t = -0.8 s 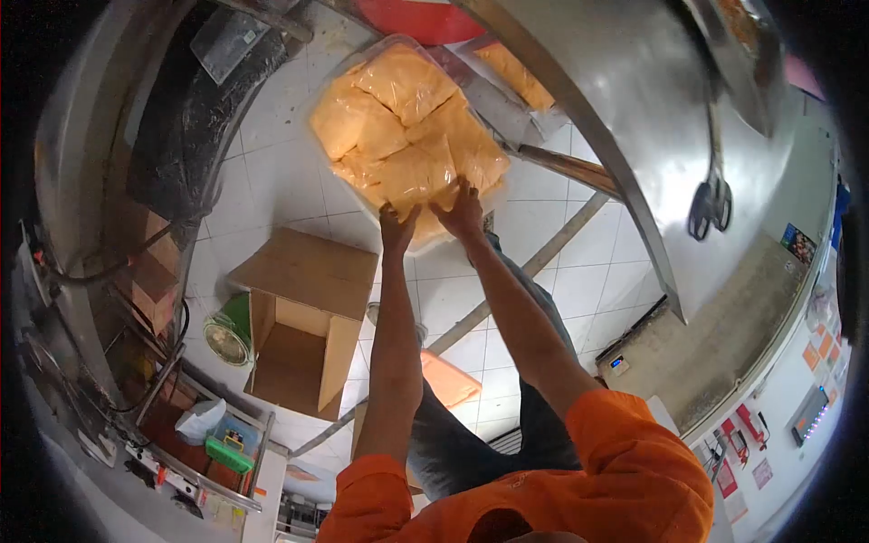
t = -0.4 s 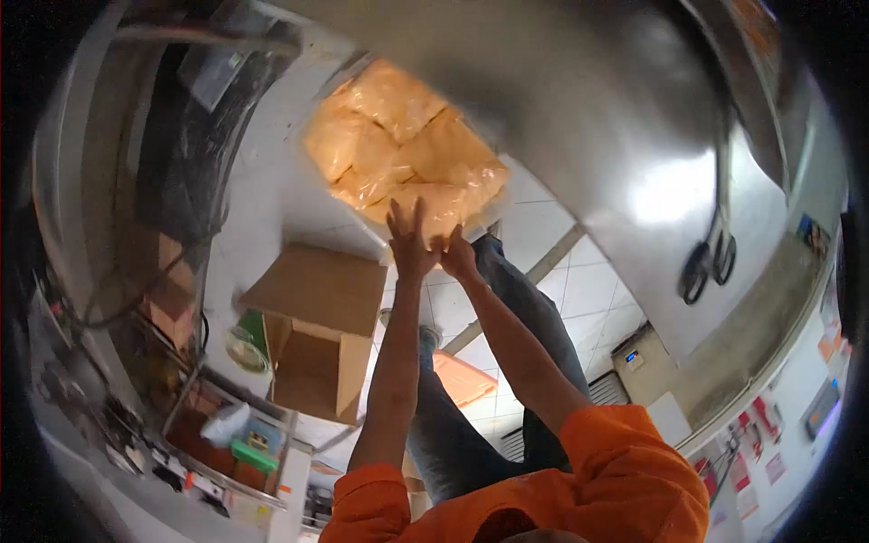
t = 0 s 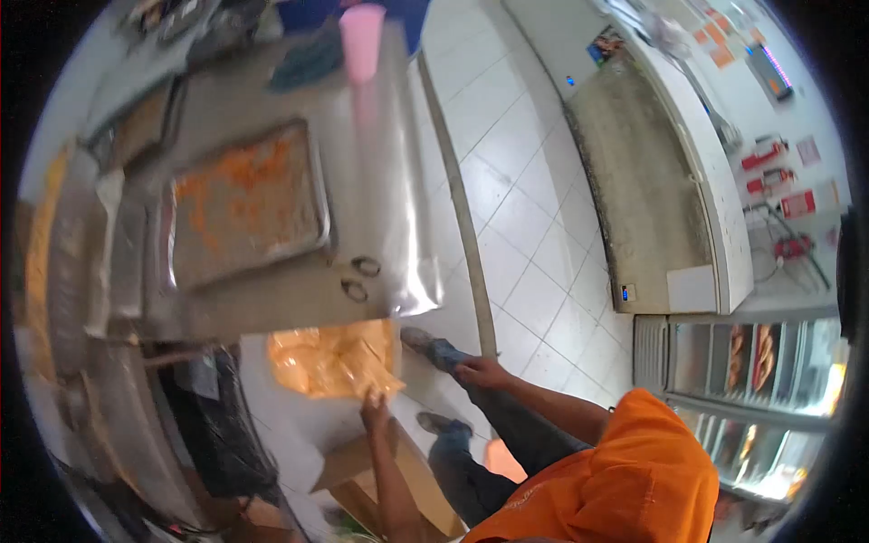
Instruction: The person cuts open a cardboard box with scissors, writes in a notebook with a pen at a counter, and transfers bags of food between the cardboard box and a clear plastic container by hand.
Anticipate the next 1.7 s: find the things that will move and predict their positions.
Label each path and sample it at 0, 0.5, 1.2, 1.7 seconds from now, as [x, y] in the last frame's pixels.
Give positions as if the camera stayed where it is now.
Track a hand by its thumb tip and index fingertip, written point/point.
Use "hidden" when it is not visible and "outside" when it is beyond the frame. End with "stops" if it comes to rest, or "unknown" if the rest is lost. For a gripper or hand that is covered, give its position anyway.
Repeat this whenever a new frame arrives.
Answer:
left hand: [384, 395]/[370, 385] [446, 391]/[441, 385] [471, 204]/[463, 207] [504, 11]/[500, 14]
right hand: [460, 371]/[460, 373] [593, 323]/[588, 322] [619, 179]/[614, 181] [622, 96]/[619, 101]

